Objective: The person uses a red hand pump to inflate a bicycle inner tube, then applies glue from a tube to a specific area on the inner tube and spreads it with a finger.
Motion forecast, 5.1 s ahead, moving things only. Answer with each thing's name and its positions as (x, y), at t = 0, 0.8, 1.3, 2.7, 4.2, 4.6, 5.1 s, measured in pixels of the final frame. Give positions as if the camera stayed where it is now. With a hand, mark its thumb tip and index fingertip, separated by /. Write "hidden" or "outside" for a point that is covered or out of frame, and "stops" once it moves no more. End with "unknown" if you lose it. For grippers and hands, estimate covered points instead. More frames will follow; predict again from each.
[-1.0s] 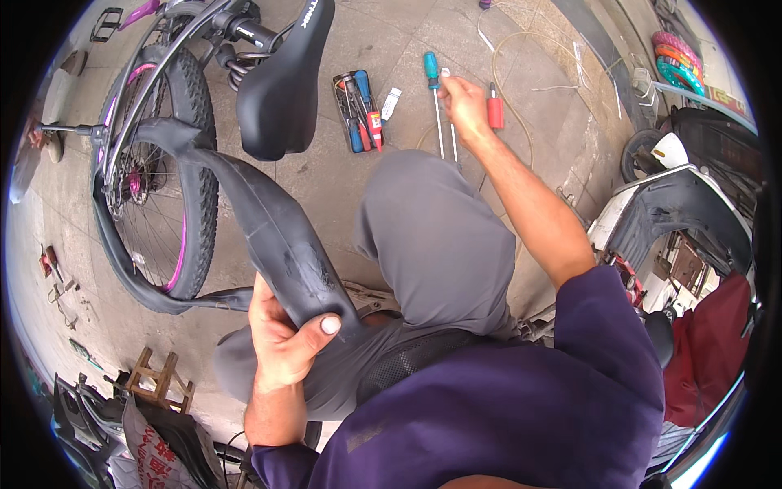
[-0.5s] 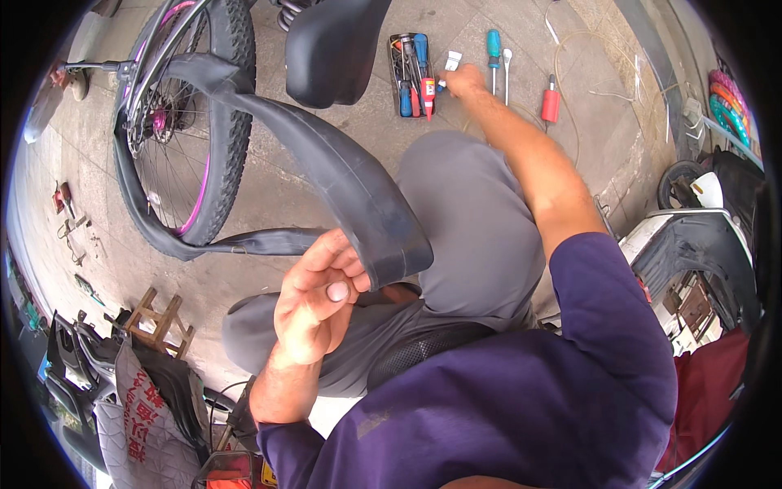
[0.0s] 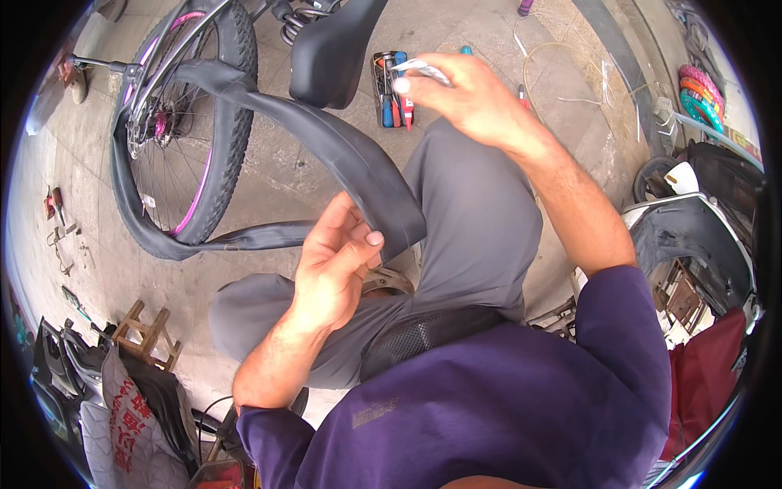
black bicycle inner tube: (338, 149) (319, 141) (324, 114) (328, 146) (328, 158) (330, 156) (324, 159)
small white glue tube: (422, 68) (345, 98) (367, 80) (493, 112) hidden hidden hidden
left hand: (376, 237)/(372, 182) (376, 237)/(361, 230) (366, 232)/(349, 232) (368, 254)/(356, 189) (371, 271)/(355, 206) (371, 271)/(358, 204) (369, 273)/(352, 209)
right hand: (406, 85)/(409, 94) (309, 135)/(324, 140) (321, 114)/(338, 124) (497, 118)/(485, 116) (435, 78)/(435, 85) (433, 81)/(433, 86) (426, 81)/(426, 86)

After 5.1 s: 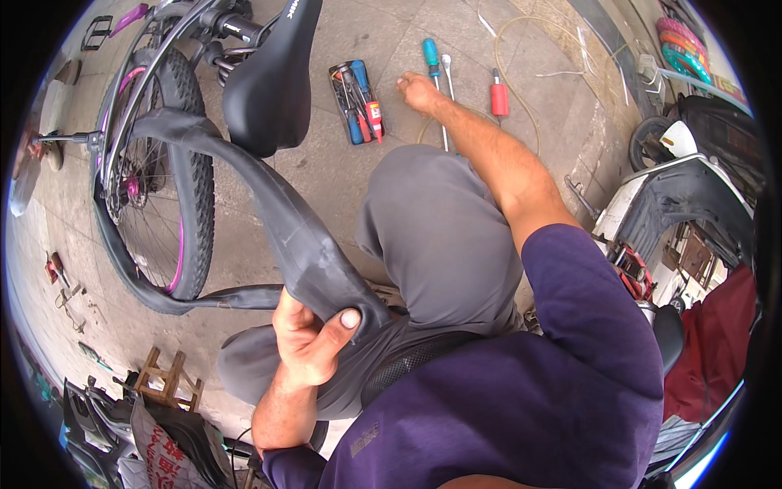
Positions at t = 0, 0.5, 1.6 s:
black bicycle inner tube: (282, 214) (288, 212) (295, 181)
left hand: (351, 322)/(321, 263) (353, 317)/(325, 259) (375, 279)/(354, 194)
right hand: (396, 82)/(397, 87) (410, 78)/(420, 77) (385, 255)/(343, 241)

